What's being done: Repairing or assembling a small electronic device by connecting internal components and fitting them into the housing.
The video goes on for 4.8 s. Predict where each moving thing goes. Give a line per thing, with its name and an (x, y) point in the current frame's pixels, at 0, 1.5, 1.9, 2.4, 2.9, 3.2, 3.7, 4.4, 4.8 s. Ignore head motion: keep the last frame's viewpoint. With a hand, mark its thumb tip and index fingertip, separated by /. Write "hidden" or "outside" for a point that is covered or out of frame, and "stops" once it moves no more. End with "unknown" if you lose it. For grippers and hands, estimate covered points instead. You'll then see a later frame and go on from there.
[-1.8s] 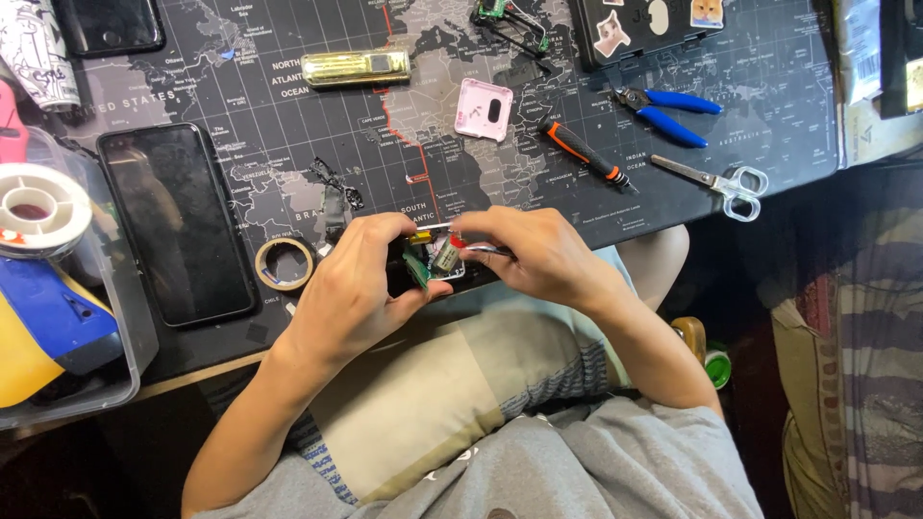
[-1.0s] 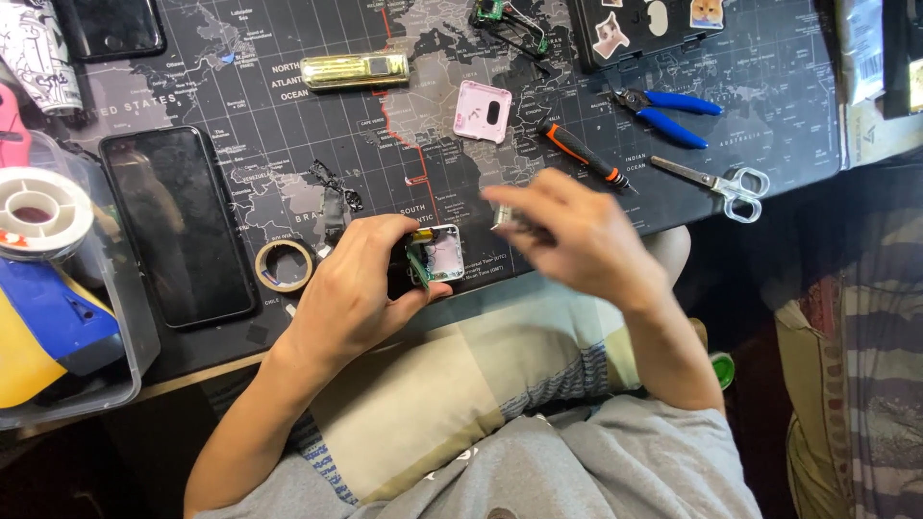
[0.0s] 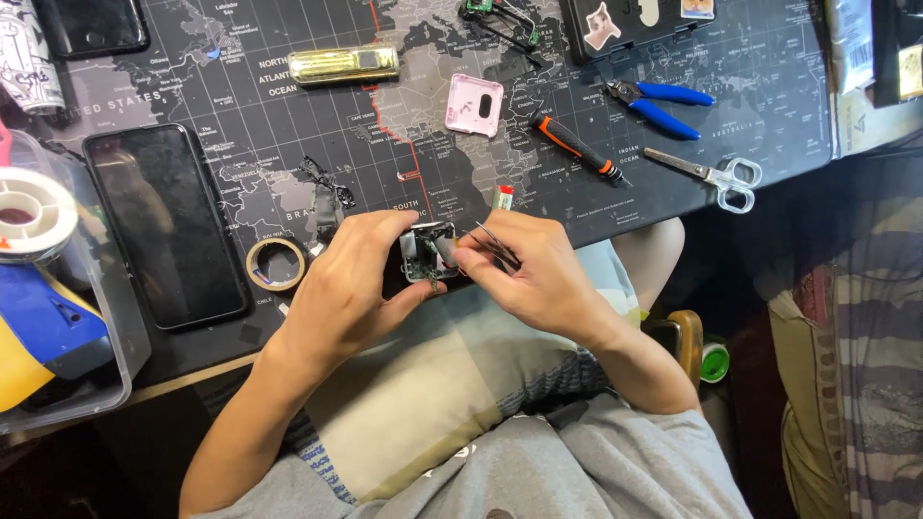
small open device housing with green circuit board: (430, 252) (434, 254) (433, 249) (431, 253) (431, 258) (432, 259) (432, 256) (432, 255) (427, 225)
wired silver battery with foam wrap: (444, 252) (441, 257) (442, 251) (439, 255) (440, 260) (443, 259) (444, 257) (446, 252) (441, 223)
black metal tweezers: (499, 251) (469, 300) (472, 296) (485, 270) (486, 280) (483, 265) (475, 261) (477, 249) (469, 214)
left hand: (431, 277)/(415, 212) (430, 274)/(437, 229) (427, 271)/(436, 227) (418, 274)/(433, 231) (421, 273)/(430, 231) (422, 276)/(433, 234) (425, 273)/(435, 233) (432, 270)/(439, 229) (432, 245)/(434, 202)
right hand: (461, 253)/(459, 260) (471, 274)/(450, 276) (481, 265)/(451, 269) (455, 269)/(450, 232) (444, 285)/(450, 238) (447, 282)/(450, 239) (450, 277)/(454, 244) (453, 265)/(466, 249) (443, 234)/(455, 211)

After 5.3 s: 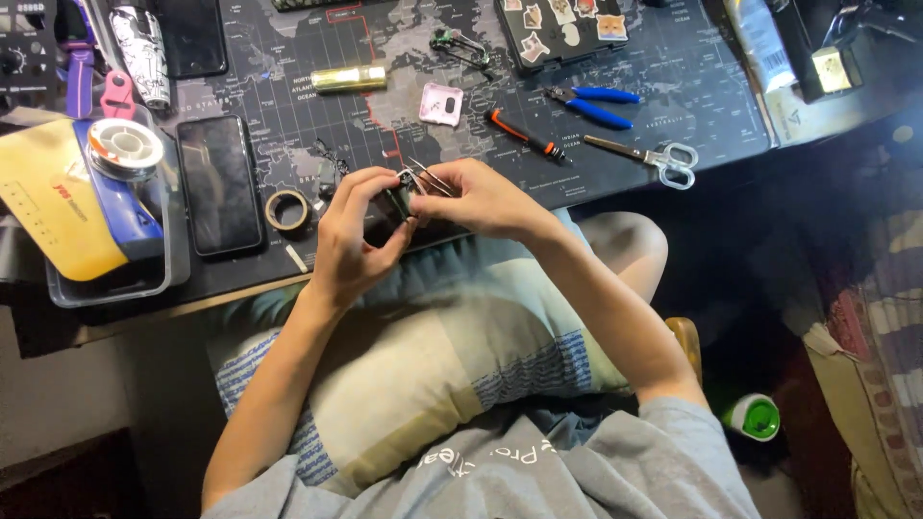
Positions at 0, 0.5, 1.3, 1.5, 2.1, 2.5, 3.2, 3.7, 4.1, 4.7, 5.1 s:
small open device housing with green circuit board: (401, 199) (400, 207) (388, 212) (392, 219) (383, 199) (385, 196) (389, 178) (390, 183) (386, 179) (383, 169) (356, 183)
wired silver battery with foam wrap: hidden hidden (396, 213) (402, 220) hidden hidden hidden hidden hidden hidden (361, 191)
black metal tweezers: (431, 179) (430, 187) (422, 191) (422, 192) (413, 189) (416, 188) (418, 168) (418, 172) (413, 169) (418, 168) (451, 224)
left hand: (413, 214)/(396, 179) (407, 232)/(394, 175) (393, 239)/(384, 178) (389, 246)/(383, 173) (367, 201)/(383, 181) (375, 213)/(388, 200) (385, 196)/(393, 189) (381, 195)/(387, 188) (382, 191)/(388, 184) (390, 204)/(354, 146) (369, 216)/(335, 156)
right hand: (406, 208)/(412, 214) (409, 211)/(415, 209) (400, 217)/(398, 217) (396, 217)/(400, 224) (379, 213)/(376, 205) (373, 217)/(381, 213) (387, 196)/(389, 193) (393, 187)/(404, 192) (392, 182)/(403, 188) (383, 182)/(397, 192) (438, 164)/(404, 165)

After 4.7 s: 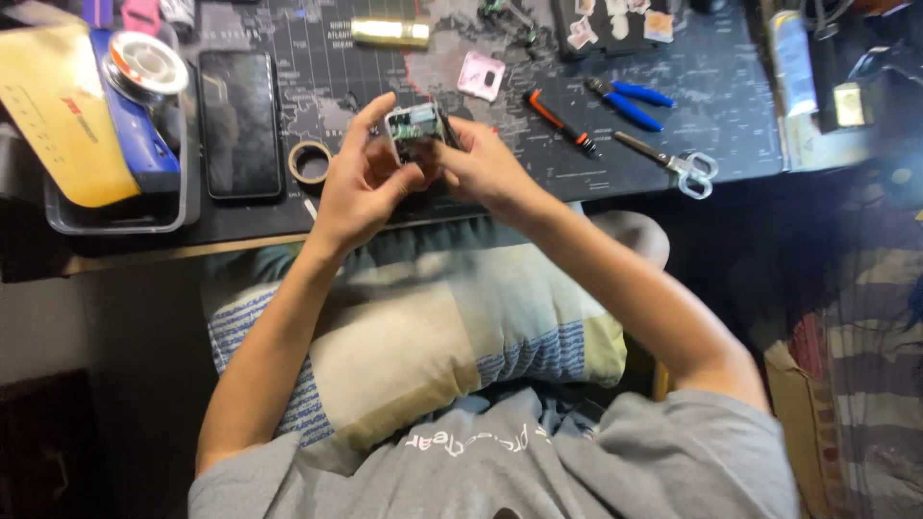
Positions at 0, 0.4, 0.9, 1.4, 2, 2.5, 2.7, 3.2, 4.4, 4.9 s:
small open device housing with green circuit board: (415, 131) (388, 140) (393, 149) (378, 143) (363, 144) (384, 134) (388, 132) (385, 142) (379, 143) (380, 127)
wired silver battery with foam wrap: hidden (392, 150) (407, 174) (395, 178) (381, 183) (390, 186) (394, 188) (404, 191) (440, 167) (436, 169)
black metal tweezers: (451, 136) (475, 195) (458, 206) (438, 219) (430, 216) (445, 220) (448, 225) (444, 231) (490, 175) (487, 179)
left hand: (418, 168)/(389, 103) (398, 176)/(370, 111) (407, 207)/(380, 141) (343, 158)/(371, 154) (323, 159)/(352, 157) (348, 161)/(378, 162) (353, 161)/(383, 163) (348, 160)/(375, 162) (414, 197)/(380, 154) (421, 173)/(384, 128)
right hand: (415, 144)/(426, 156) (472, 134)/(436, 130) (459, 202)/(450, 188) (423, 232)/(417, 214) (472, 262)/(450, 235) (407, 198)/(413, 191) (413, 187)/(415, 188) (417, 194)/(410, 184) (438, 167)/(431, 165) (433, 178)/(429, 163)

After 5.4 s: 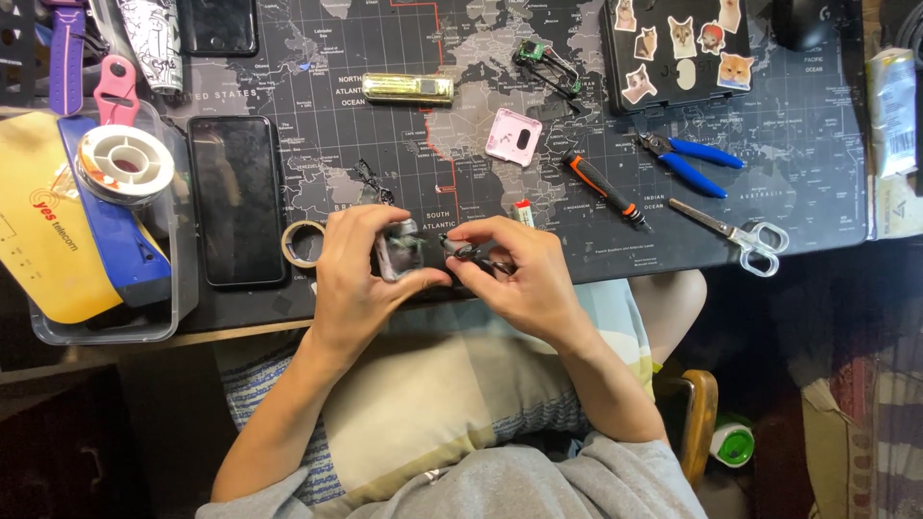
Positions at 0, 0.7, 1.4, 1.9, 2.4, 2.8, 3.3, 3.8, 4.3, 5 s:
wired silver battery with foam wrap: (460, 249) (448, 259) (435, 263) (439, 268) (437, 267) (433, 268) (430, 270) (432, 272) (427, 274) (426, 264)
black metal tweezers: (496, 265) (486, 269) (462, 286) (451, 299) (451, 299) (450, 299) (451, 301) (455, 301) (453, 308) (450, 293)
left hand: (448, 271)/(407, 216) (415, 253)/(422, 257) (409, 256)/(400, 262) (399, 249)/(398, 266) (403, 247)/(403, 255) (413, 256)/(415, 262) (335, 156)/(341, 195) (390, 261)/(405, 274) (408, 269)/(412, 282) (404, 269)/(413, 275)
right hand: (454, 260)/(452, 236) (435, 272)/(441, 255) (425, 268)/(431, 255) (423, 273)/(426, 262) (418, 277)/(431, 259) (440, 260)/(435, 260) (417, 279)/(427, 261) (420, 277)/(426, 261) (420, 280)/(427, 268) (419, 273)/(424, 259)

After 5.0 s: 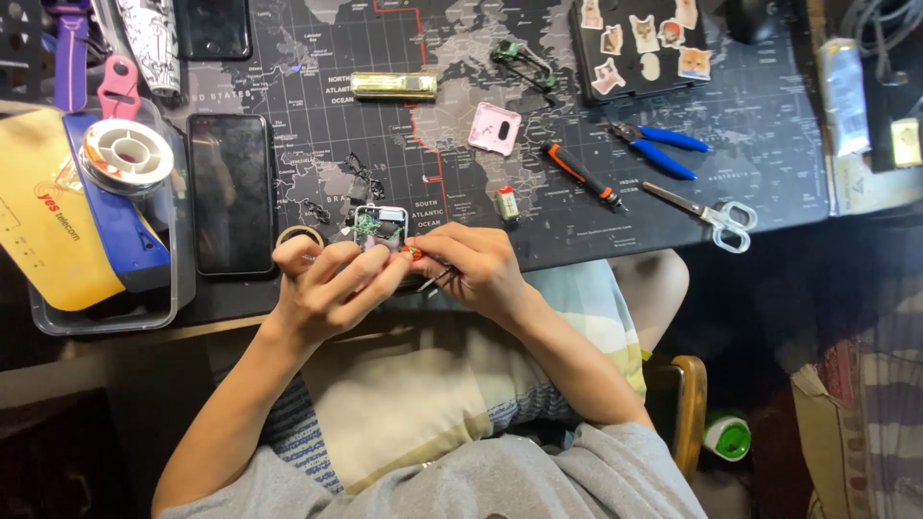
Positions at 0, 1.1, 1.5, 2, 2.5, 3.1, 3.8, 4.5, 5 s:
black metal tweezers: (437, 280) (447, 280) (494, 273) (503, 177) (542, 180) stops
roll of black tape: (298, 242) (298, 242) (298, 242) (298, 242) hidden hidden (429, 318) (425, 288) (480, 200)
right hand: (406, 257)/(411, 245) (427, 264)/(421, 250) (462, 258)/(461, 216) (474, 169)/(495, 116) (493, 167)/(526, 110) (487, 258)/(499, 216) (406, 353)/(412, 316) (485, 307)/(509, 241) (723, 228)/(733, 218)

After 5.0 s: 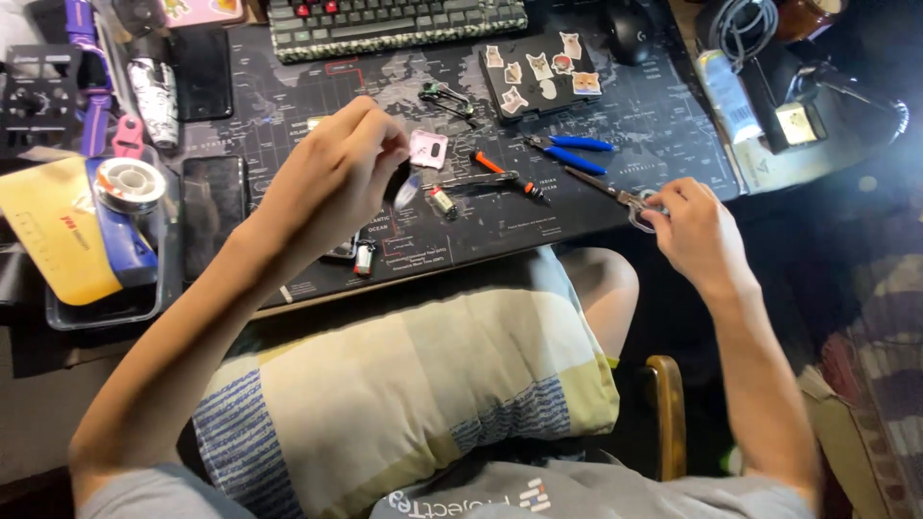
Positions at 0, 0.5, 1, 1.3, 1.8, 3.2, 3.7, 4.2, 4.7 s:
roll of black tape: (405, 187) (445, 160) (469, 176) (465, 186) (461, 178) (407, 187) (406, 200) (331, 171) (333, 173)
scissors with clear handles: (623, 196) (571, 189) (493, 147) (481, 145) (494, 130) (452, 173) (448, 179) (554, 179) (564, 209)
left hand: (398, 149)/(391, 151) (431, 123)/(431, 126) (467, 142)/(467, 141) (460, 149)/(461, 154) (435, 136)/(432, 142) (382, 114)/(378, 121) (412, 183)/(383, 132) (332, 186)/(328, 136) (337, 163)/(331, 132)
right hand: (649, 214)/(655, 204) (582, 231)/(604, 192) (477, 174)/(496, 148) (458, 172)/(475, 160) (490, 174)/(500, 155) (483, 192)/(494, 185) (472, 209)/(473, 199) (569, 198)/(576, 187) (594, 218)/(591, 208)

